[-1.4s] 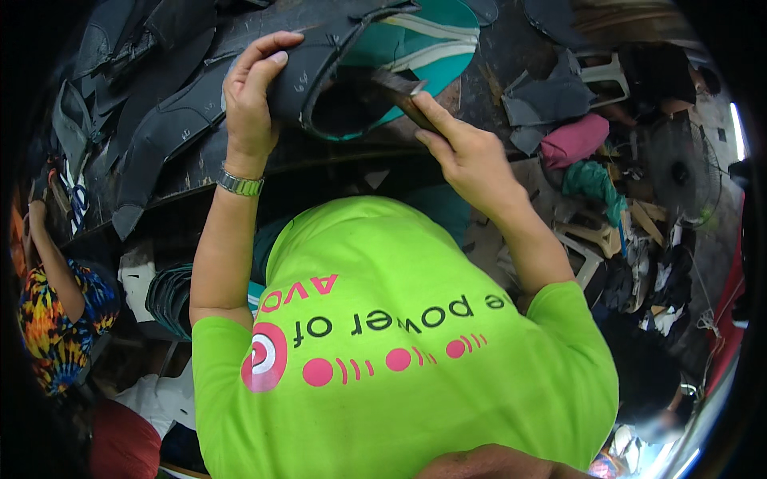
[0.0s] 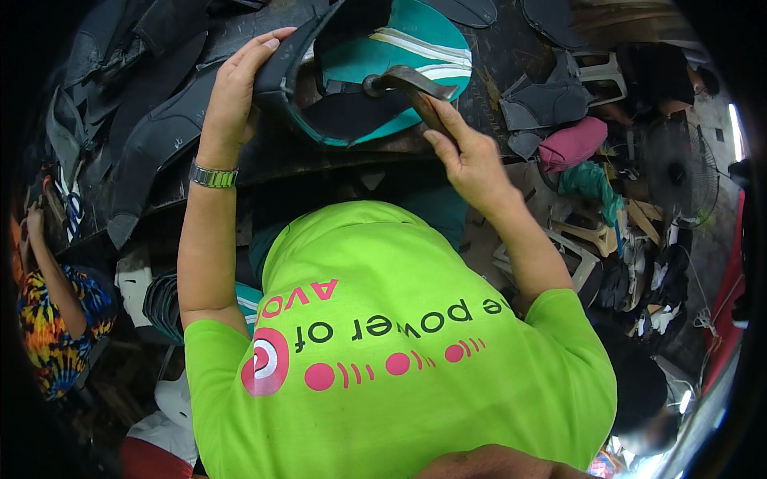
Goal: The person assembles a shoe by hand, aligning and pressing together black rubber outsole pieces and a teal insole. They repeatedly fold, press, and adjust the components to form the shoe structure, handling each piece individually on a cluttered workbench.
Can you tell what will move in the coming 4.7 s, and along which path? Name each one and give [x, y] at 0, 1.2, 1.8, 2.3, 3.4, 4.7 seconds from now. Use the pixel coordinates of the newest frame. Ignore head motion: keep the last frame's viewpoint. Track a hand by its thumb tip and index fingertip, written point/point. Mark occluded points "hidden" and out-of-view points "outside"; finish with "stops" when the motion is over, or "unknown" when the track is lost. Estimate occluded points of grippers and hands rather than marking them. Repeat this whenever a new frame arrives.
wooden-handled hammer: [422, 101] [465, 41] stops
teal-lined shoe upper with white stripes: [366, 74] [348, 82] [299, 96] [354, 34] [436, 5] [436, 5]
long black shoe heel piece: [163, 141] [163, 141] [163, 141] [163, 141] [163, 141] [281, 34]
black shoe toe piece with teal lining: [551, 19] [551, 19] [551, 19] [551, 19] outside [483, 36]
left hand: [267, 46]/[293, 33] [254, 41]/[283, 36] [225, 128]/[256, 93] [269, 113]/[273, 82] [244, 148]/[230, 123] [302, 68]/[277, 42]
right hand: [446, 125]/[453, 75] [442, 59]/[458, 16] [363, 56]/[353, 42] [405, 5]/outside [547, 18]/[560, 5] [544, 22]/[545, 6]

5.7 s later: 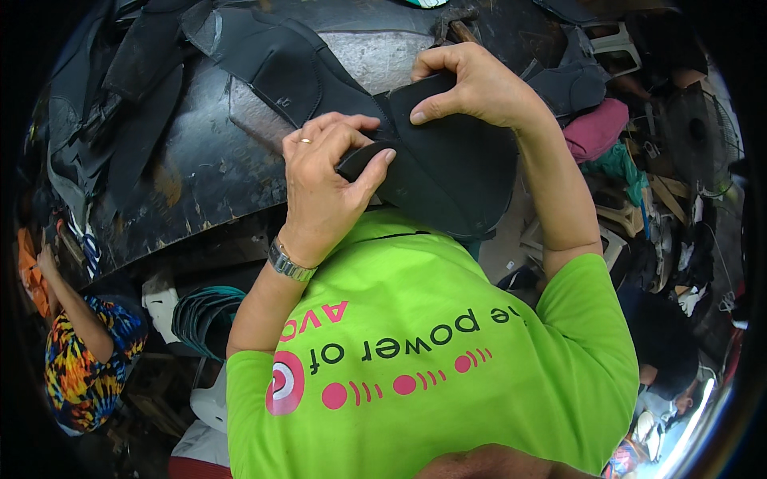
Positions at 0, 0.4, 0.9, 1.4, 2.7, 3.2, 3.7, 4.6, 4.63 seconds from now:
long black shoe heel piece: [285, 69] [285, 68] [290, 70] [286, 67] [259, 88] [272, 109] [288, 110] [273, 113] [273, 112]
black shoe toe piece with teal lining: [449, 162] [446, 158] [441, 161] [444, 164] [391, 184] [393, 199] [401, 201] stops
left hand: [384, 155]/[366, 149] [380, 148]/[366, 140] [378, 147]/[369, 139] [378, 147]/[372, 139] [246, 179]/[303, 166] [313, 159]/[334, 155] [326, 168]/[343, 152] [363, 175]/[352, 158] [363, 175]/[352, 158]
right hand: [415, 120]/[425, 90] [411, 114]/[420, 87] [407, 113]/[419, 87] [410, 116]/[416, 89] [390, 140]/[398, 97] [410, 172]/[406, 137] [424, 170]/[415, 143] [380, 156]/[386, 131] [379, 155]/[387, 131]

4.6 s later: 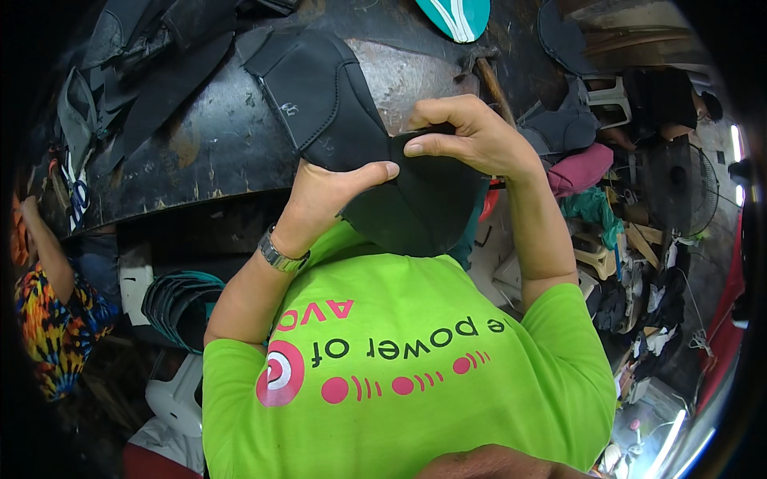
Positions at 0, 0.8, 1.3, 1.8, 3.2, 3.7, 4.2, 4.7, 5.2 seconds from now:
long black shoe heel piece: [321, 96] [337, 68] [323, 51] [324, 57] [358, 62] [357, 53] [349, 65] [362, 67] [348, 74]
black shoe toe piece with teal lining: [416, 201] [409, 189] [385, 187] [387, 192] [397, 202] [393, 198] [402, 225] stops
left hand: [390, 171]/[382, 154] [335, 148]/[301, 108] [340, 178]/[295, 139] [340, 169]/[328, 149] [312, 159]/[323, 145] [331, 151]/[339, 149] [343, 142]/[338, 133] [353, 179]/[344, 168] [360, 162]/[353, 156]
right hand: [408, 155]/[416, 137] [395, 125]/[398, 117] [373, 108]/[379, 102] [373, 115]/[374, 109] [398, 149]/[392, 137] [393, 136]/[405, 55] [407, 192]/[390, 185] [392, 182]/[380, 171] [384, 183]/[377, 172]

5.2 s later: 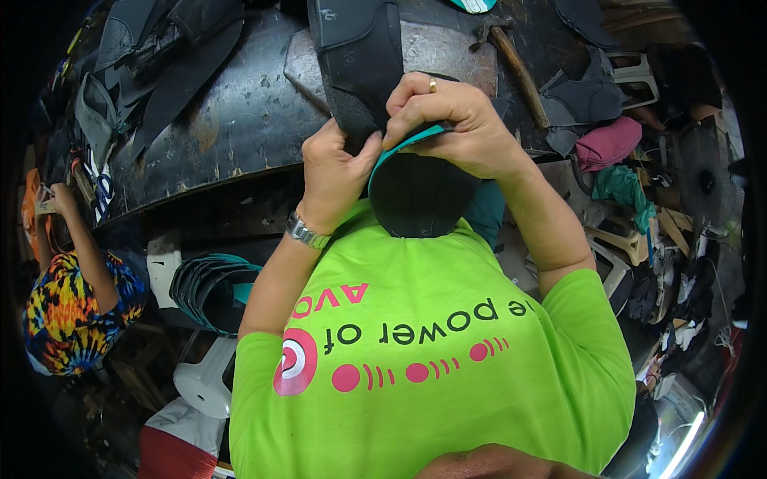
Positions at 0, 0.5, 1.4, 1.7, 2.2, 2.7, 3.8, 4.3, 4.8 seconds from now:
long black shoe heel piece: [357, 48] [351, 32] [356, 32] [354, 32] [358, 26] [360, 23] [404, 26] [398, 34] [376, 25]
black shoe toe piece with teal lining: [419, 192] [418, 189] [423, 164] [425, 170] [419, 165] [415, 166] [409, 185] [406, 191] [402, 190]
left hand: [378, 134]/[371, 129] [377, 149]/[358, 135] [373, 132]/[367, 113] [369, 138]/[368, 124] [370, 123]/[364, 108] [364, 121]/[359, 105] [366, 117]/[340, 99] [357, 112]/[330, 100] [340, 109]/[312, 107]
right hand: [399, 151]/[391, 139] [389, 124]/[365, 72] [413, 121]/[399, 108] [403, 120]/[396, 108] [406, 124]/[402, 101] [390, 121]/[415, 98] [390, 127]/[427, 125] [383, 145]/[434, 142] [376, 137]/[433, 131]

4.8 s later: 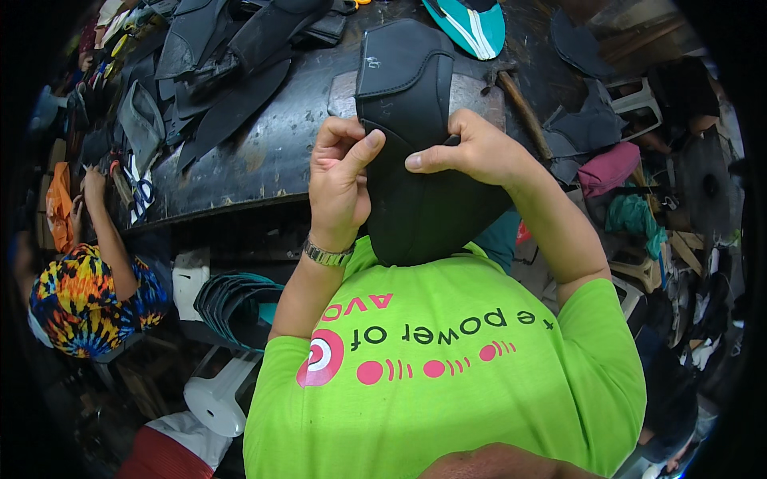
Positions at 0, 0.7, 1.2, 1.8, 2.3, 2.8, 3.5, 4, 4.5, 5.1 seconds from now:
wooden-handled hammer: [523, 110] [523, 110] [490, 110] [439, 113] [423, 90] [403, 101] [440, 141] [499, 88] [490, 90] [490, 90]
long black shoe heel piece: [405, 74] [396, 74] [379, 56] [382, 58] [382, 44] [382, 52] [385, 60] [387, 65] [381, 61] [387, 69]
black shoe toe piece with teal lining: [425, 210] [424, 203] [427, 176] [420, 184] [422, 181] [425, 183] [422, 190] [425, 180] [416, 169] [425, 180]
left hand: [377, 141]/[355, 138] [365, 116]/[360, 96] [362, 101]/[354, 97] [365, 103]/[353, 99] [365, 77]/[355, 71] [363, 75]/[354, 69] [372, 75]/[359, 57] [401, 118]/[399, 103] [402, 109]/[405, 100] [415, 131]/[416, 115]
right hand: [405, 165]/[451, 163] [403, 158]/[439, 152] [468, 92]/[475, 66] [452, 121]/[442, 86] [417, 109]/[409, 84] [425, 119]/[413, 85] [452, 167]/[441, 137] [484, 108]/[495, 75] [448, 130]/[451, 116] [457, 155]/[459, 139]

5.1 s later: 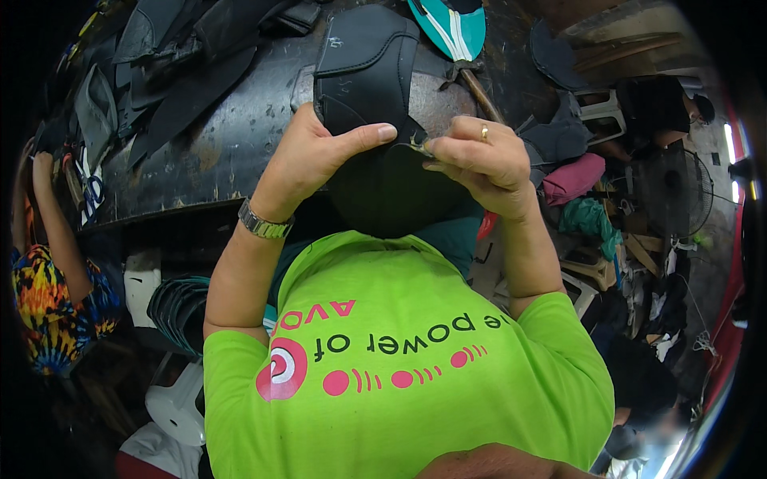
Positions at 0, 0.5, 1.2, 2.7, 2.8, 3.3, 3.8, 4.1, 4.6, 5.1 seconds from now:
wooden-handled hammer: [482, 99] [482, 99] [482, 99] [482, 99] [482, 99] [492, 96] [448, 126] [434, 150] [478, 125] [488, 99]
long black shoe heel piece: [366, 66] [361, 74] [366, 75] [348, 65] [356, 64] [363, 69] [364, 70] [363, 69] [363, 65] [398, 88]
black shoe toe piece with teal lining: [395, 189] [394, 202] [387, 199] [381, 184] [384, 178] [390, 182] [391, 184] [385, 187] [387, 182] [411, 204]
left hand: [389, 136]/[390, 118] [387, 144]/[389, 124] [391, 141]/[395, 121] [360, 99]/[350, 87] [363, 104]/[340, 78] [357, 111]/[332, 70] [355, 109]/[333, 66] [356, 108]/[335, 67] [360, 97]/[359, 92] [360, 103]/[380, 115]
right hand: [431, 164]/[435, 148] [419, 144]/[421, 134] [407, 135]/[398, 112] [392, 135]/[390, 104] [401, 140]/[403, 103] [492, 117]/[500, 85] [461, 168]/[464, 126] [449, 175]/[449, 130] [482, 154]/[485, 126] [499, 103]/[490, 84]

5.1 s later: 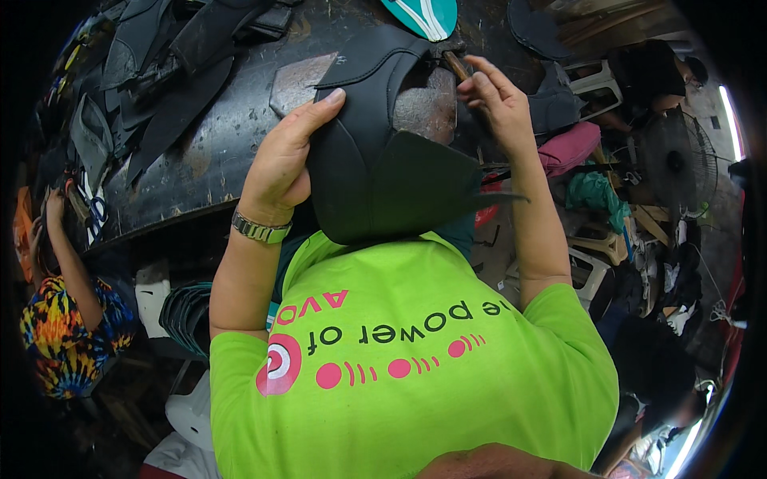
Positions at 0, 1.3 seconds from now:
wooden-handled hammer: [463, 74] [474, 91]
long black shoe heel piece: [366, 74] [344, 52]
black shoe toe piece with teal lining: [393, 186] [371, 176]
left hand: [330, 94]/[353, 103] [371, 110]/[343, 118]
right hand: [477, 78]/[467, 61] [429, 100]/[430, 78]

